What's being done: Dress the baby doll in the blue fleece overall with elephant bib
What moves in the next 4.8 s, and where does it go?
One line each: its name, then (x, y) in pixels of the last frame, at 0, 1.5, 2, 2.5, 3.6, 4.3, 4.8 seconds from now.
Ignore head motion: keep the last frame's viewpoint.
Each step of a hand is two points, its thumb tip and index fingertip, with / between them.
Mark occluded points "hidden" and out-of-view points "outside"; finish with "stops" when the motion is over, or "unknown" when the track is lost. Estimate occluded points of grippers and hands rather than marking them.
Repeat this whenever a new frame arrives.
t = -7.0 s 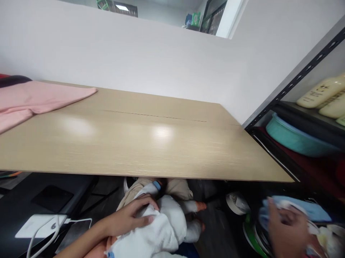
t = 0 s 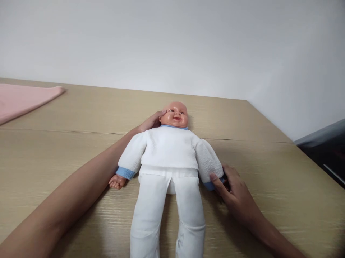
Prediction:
left hand: (168, 110)/(177, 117) (138, 136)/(139, 132) outside outside unknown
right hand: (211, 172)/(213, 176) (247, 196)/(246, 179) outside unknown

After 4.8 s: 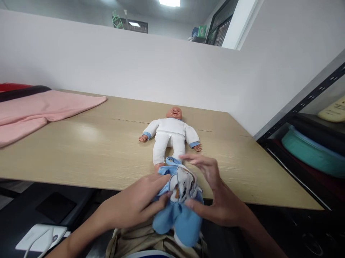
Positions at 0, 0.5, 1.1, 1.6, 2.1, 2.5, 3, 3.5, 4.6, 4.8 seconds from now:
blue fleece overall with elephant bib: (180, 203) (171, 201) (166, 194) (165, 188) (167, 182) (167, 185) (168, 177) (170, 160) (172, 149) (174, 148)
left hand: (170, 194)/(177, 191) (154, 201)/(162, 179) (146, 227)/(157, 208) (143, 206)/(160, 196) (159, 173)/(159, 181) (154, 176)/(151, 173) (153, 171)/(156, 162) (154, 157)/(156, 152) (160, 135)/(159, 132) (175, 143)/(170, 138)

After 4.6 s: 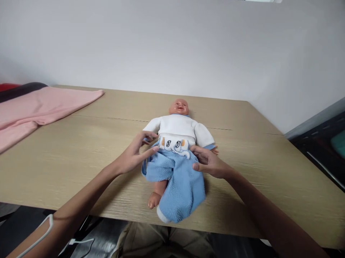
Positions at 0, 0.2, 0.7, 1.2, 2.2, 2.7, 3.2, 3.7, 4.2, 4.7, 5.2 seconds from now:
blue fleece overall with elephant bib: (176, 172) (177, 176) (180, 174) (183, 170) (184, 166) (184, 169) (191, 188) (190, 189) (184, 174) (182, 175) (180, 170)
left hand: (159, 146)/(159, 139) (181, 159)/(174, 149) (179, 165)/(184, 155) (189, 160)/(194, 156) (180, 167)/(182, 167) (191, 173)/(194, 166) (190, 175)/(192, 169) (187, 186)/(196, 168) (187, 178)/(191, 173) (188, 183)/(187, 169) (171, 166)/(168, 159)
right hand: (191, 167)/(183, 156) (192, 165)/(182, 154) (194, 166)/(192, 154) (200, 164)/(189, 159) (211, 181)/(197, 185) (202, 166)/(200, 162) (199, 200)/(206, 200) (199, 200)/(203, 195) (202, 184)/(206, 175) (203, 187)/(196, 167) (201, 152)/(200, 155)

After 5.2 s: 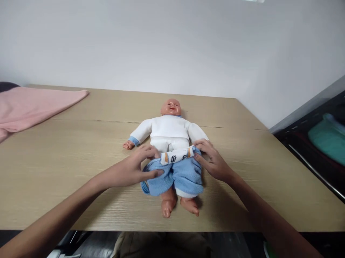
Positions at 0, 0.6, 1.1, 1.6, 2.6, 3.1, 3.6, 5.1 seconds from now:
blue fleece overall with elephant bib: (172, 172) (168, 156) (171, 152) stops
left hand: (163, 170)/(159, 162) (156, 142)/(153, 142) (154, 132)/(152, 137) (153, 130)/(154, 133) (152, 134)/(151, 139) (153, 130)/(151, 135) (161, 194)/(144, 164) (149, 126)/(148, 130)
right hand: (193, 152)/(192, 155) (184, 137)/(185, 140) (182, 134)/(182, 138) (185, 135)/(183, 135) (188, 138)/(185, 138) (188, 135)/(185, 132) (187, 137)/(185, 138) (169, 112)/(166, 109)

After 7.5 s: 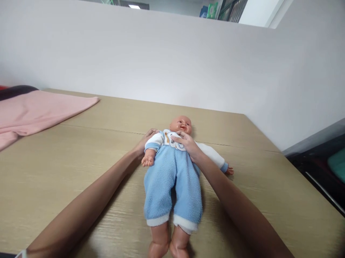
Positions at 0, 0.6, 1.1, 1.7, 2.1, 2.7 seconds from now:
blue fleece overall with elephant bib: (174, 174) (175, 175) (176, 174) (181, 174) (180, 174) (179, 176)
right hand: (170, 137)/(174, 136) (172, 137)/(175, 136) (174, 136)/(178, 136) (189, 143)/(192, 146) (219, 168)/(220, 156) (220, 148)/(227, 147)

